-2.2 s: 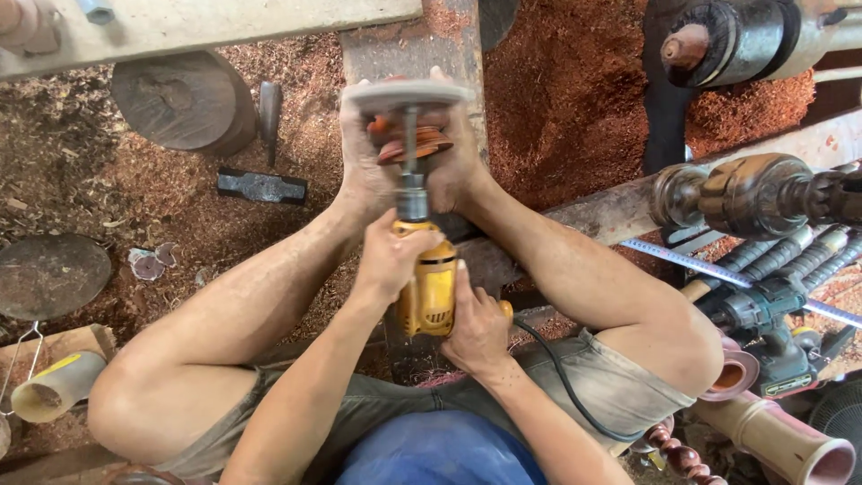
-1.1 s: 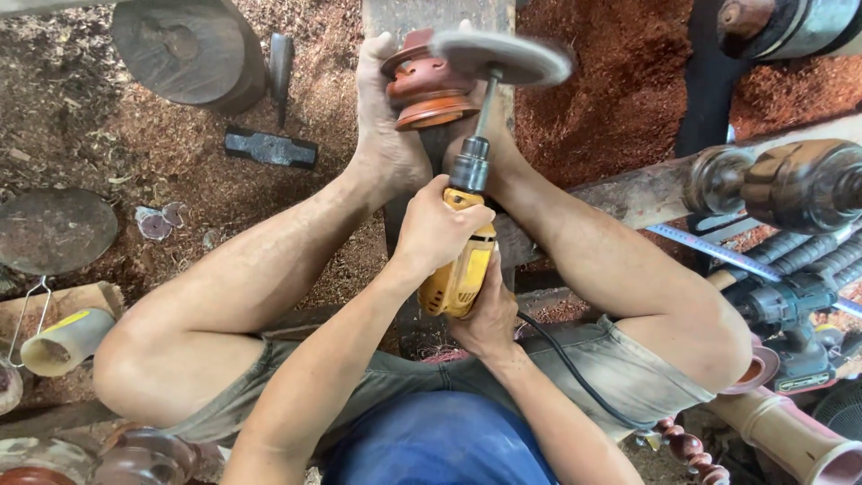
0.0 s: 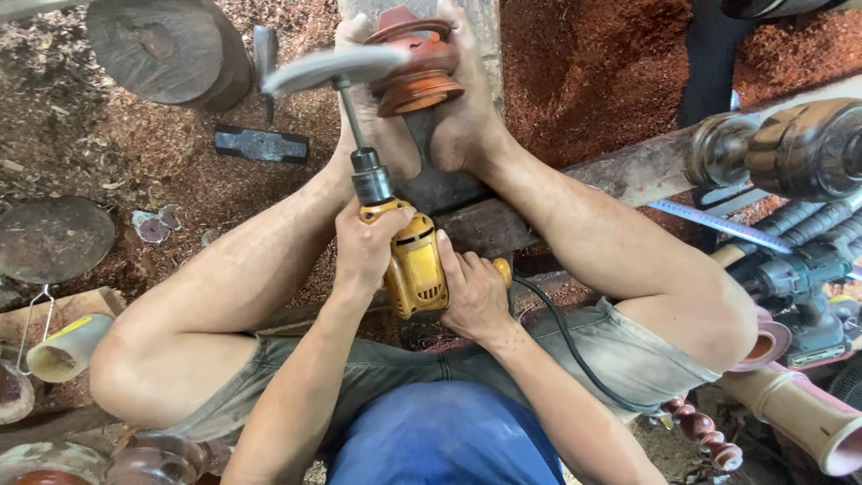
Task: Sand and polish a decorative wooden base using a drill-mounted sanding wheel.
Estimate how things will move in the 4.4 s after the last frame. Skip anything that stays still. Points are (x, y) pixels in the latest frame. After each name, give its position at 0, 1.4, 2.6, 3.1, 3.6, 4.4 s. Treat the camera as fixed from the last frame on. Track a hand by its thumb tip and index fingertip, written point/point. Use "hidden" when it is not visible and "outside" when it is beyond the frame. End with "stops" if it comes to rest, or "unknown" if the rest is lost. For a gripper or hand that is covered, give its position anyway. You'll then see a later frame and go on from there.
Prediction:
yellow drill with sanding wheel: (392, 226) (429, 239) (456, 258) (384, 277) (416, 270) (441, 267)
left hand: (407, 212)/(399, 205) (444, 237)/(436, 221) (472, 251)/(463, 240) (389, 272)/(404, 267) (422, 264)/(429, 255) (452, 262)/(447, 245)
right hand: (448, 289)/(446, 230) (449, 299)/(469, 257) (482, 342)/(500, 280) (461, 367)/(440, 296) (479, 379)/(474, 291) (486, 358)/(493, 287)

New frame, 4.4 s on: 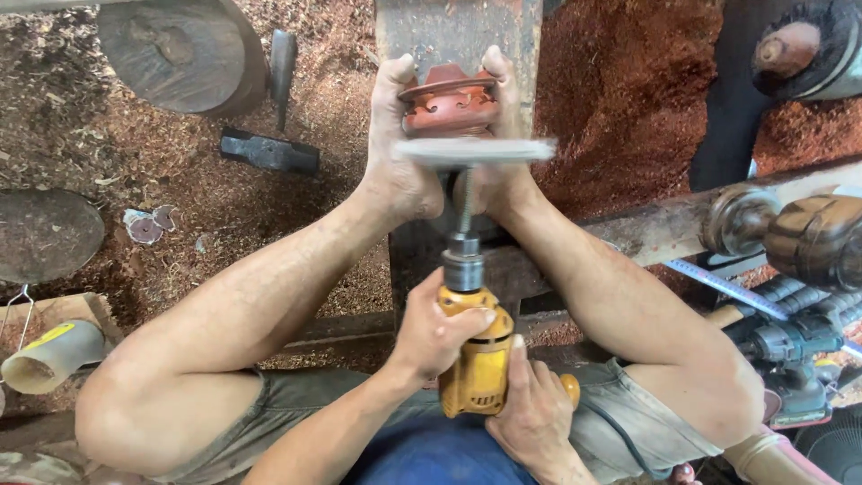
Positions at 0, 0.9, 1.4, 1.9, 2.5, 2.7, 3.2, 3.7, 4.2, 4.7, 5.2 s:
yellow drill with sanding wheel: (470, 311) (518, 287) (469, 306) (449, 293) (469, 281) (427, 284) (487, 270) (422, 288) (420, 303) (430, 287) (334, 348)
left hand: (487, 313)/(482, 293) (541, 283)/(526, 272) (486, 302)/(480, 288) (461, 286)/(461, 276) (490, 283)/(481, 262) (436, 284)/(432, 268) (506, 273)/(492, 255) (430, 282)/(425, 272) (429, 299)/(427, 287) (441, 288)/(436, 270) (339, 343)/(337, 330)
right hand: (503, 402)/(523, 338) (542, 390)/(571, 316) (508, 402)/(525, 327) (495, 374)/(501, 308) (467, 351)/(512, 308) (472, 354)/(479, 299) (468, 347)/(526, 303) (465, 367)/(469, 303) (471, 383)/(468, 320) (439, 388)/(474, 305) (444, 131)/(460, 110)

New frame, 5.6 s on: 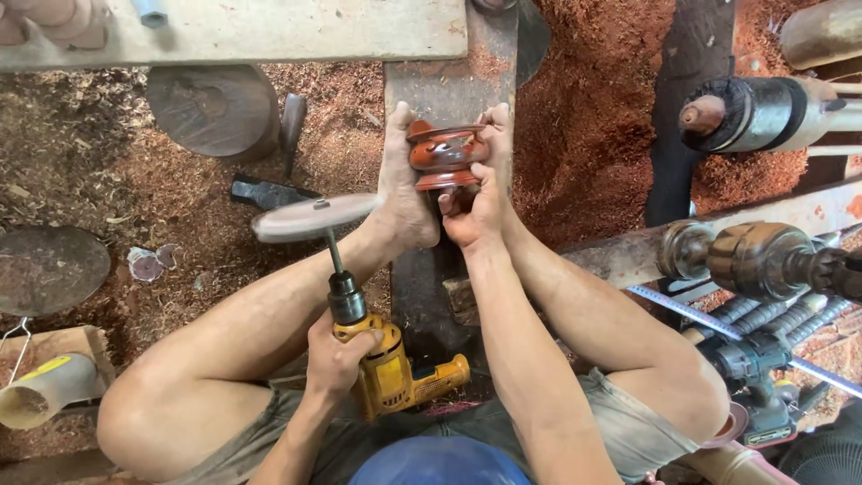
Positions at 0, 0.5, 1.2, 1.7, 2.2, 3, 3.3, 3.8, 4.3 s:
yellow drill with sanding wheel: (368, 337) (413, 272) (485, 254) (442, 258) (431, 259) (453, 281) (418, 287) (489, 260) (413, 272)
left hand: (375, 332)/(368, 323) (420, 262)/(417, 256) (506, 249)/(491, 239) (463, 253)/(450, 240) (447, 252)/(436, 242) (472, 275)/(463, 266) (426, 277)/(420, 272) (511, 260)/(487, 251) (423, 265)/(416, 258)
right hand: (476, 164)/(458, 143) (460, 346)/(459, 280) (465, 327)/(516, 277) (439, 321)/(484, 275) (454, 327)/(473, 271) (480, 358)/(502, 294) (468, 365)/(466, 293) (470, 347)/(517, 290) (453, 350)/(462, 281)

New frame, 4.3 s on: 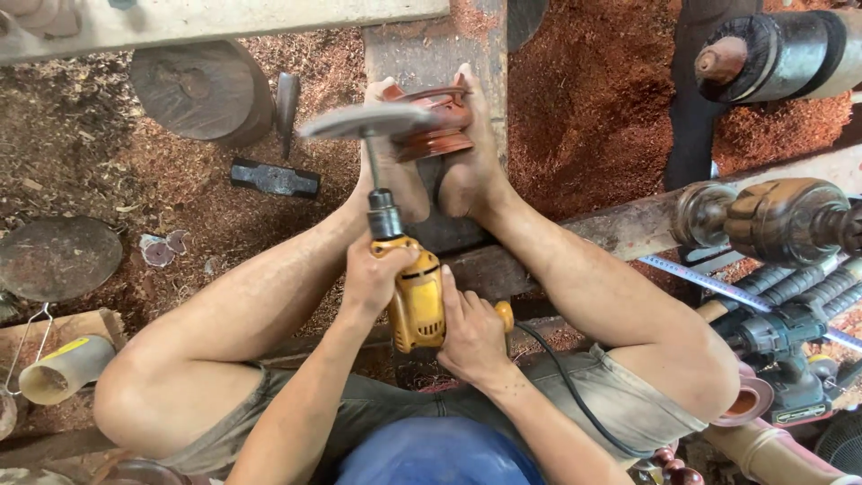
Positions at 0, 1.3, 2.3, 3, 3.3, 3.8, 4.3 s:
yellow drill with sanding wheel: (403, 257) (447, 261) (466, 258) (417, 285) (476, 276) (422, 285) (477, 267)
left hand: (412, 250)/(406, 242) (462, 255)/(453, 242) (483, 255)/(472, 244) (426, 279)/(421, 271) (492, 270)/(483, 259) (431, 279)/(429, 271) (494, 263)/(484, 254)
right hand: (449, 335)/(453, 264) (466, 331)/(483, 275) (474, 330)/(500, 277) (466, 368)/(465, 297) (498, 373)/(522, 296) (471, 374)/(472, 295) (495, 360)/(520, 288)

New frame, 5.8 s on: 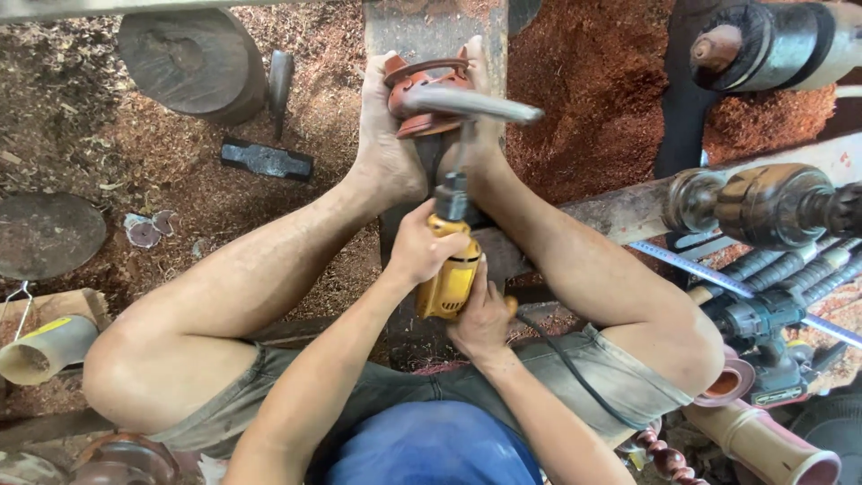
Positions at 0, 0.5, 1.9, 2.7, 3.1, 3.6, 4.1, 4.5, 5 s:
yellow drill with sanding wheel: (450, 236) (447, 240) (400, 230) (413, 256) (354, 284) (360, 287) (413, 209) (442, 202) (456, 199)
left hand: (464, 235)/(458, 219) (464, 244)/(453, 223) (410, 228)/(404, 221) (422, 253)/(417, 246) (356, 280)/(358, 270) (365, 279)/(361, 267) (429, 200)/(423, 199) (463, 199)/(453, 188) (478, 195)/(464, 184)
right hand: (459, 307)/(481, 259) (440, 300)/(482, 260) (442, 302)/(444, 238) (457, 331)/(460, 265) (393, 132)/(409, 123) (452, 112)/(444, 88) (453, 299)/(466, 235) (449, 293)/(488, 235) (449, 288)/(495, 235)

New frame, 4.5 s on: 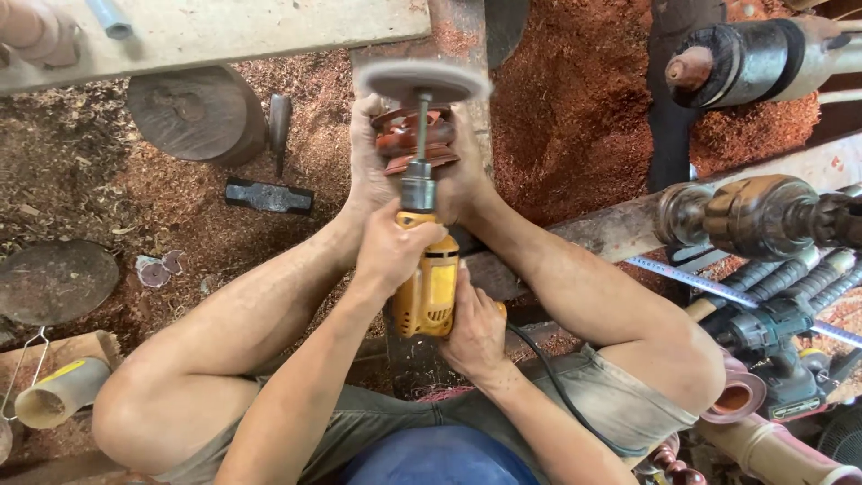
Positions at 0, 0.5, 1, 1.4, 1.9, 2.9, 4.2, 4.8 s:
yellow drill with sanding wheel: (422, 234) (435, 230) (400, 245) (438, 240) (404, 246) (400, 258) (395, 265) (420, 271)
left hand: (439, 231)/(430, 221) (453, 226)/(441, 216) (415, 237)/(408, 228) (452, 238)/(441, 227) (418, 242)/(410, 230) (411, 252)/(403, 244) (404, 262)/(398, 253) (431, 272)/(426, 257)
right hand: (438, 320)/(468, 262) (438, 315)/(475, 261) (438, 312)/(451, 259) (439, 309)/(473, 267) (432, 300)/(449, 257) (444, 322)/(448, 271) (445, 326)/(442, 279) (446, 335)/(459, 289)

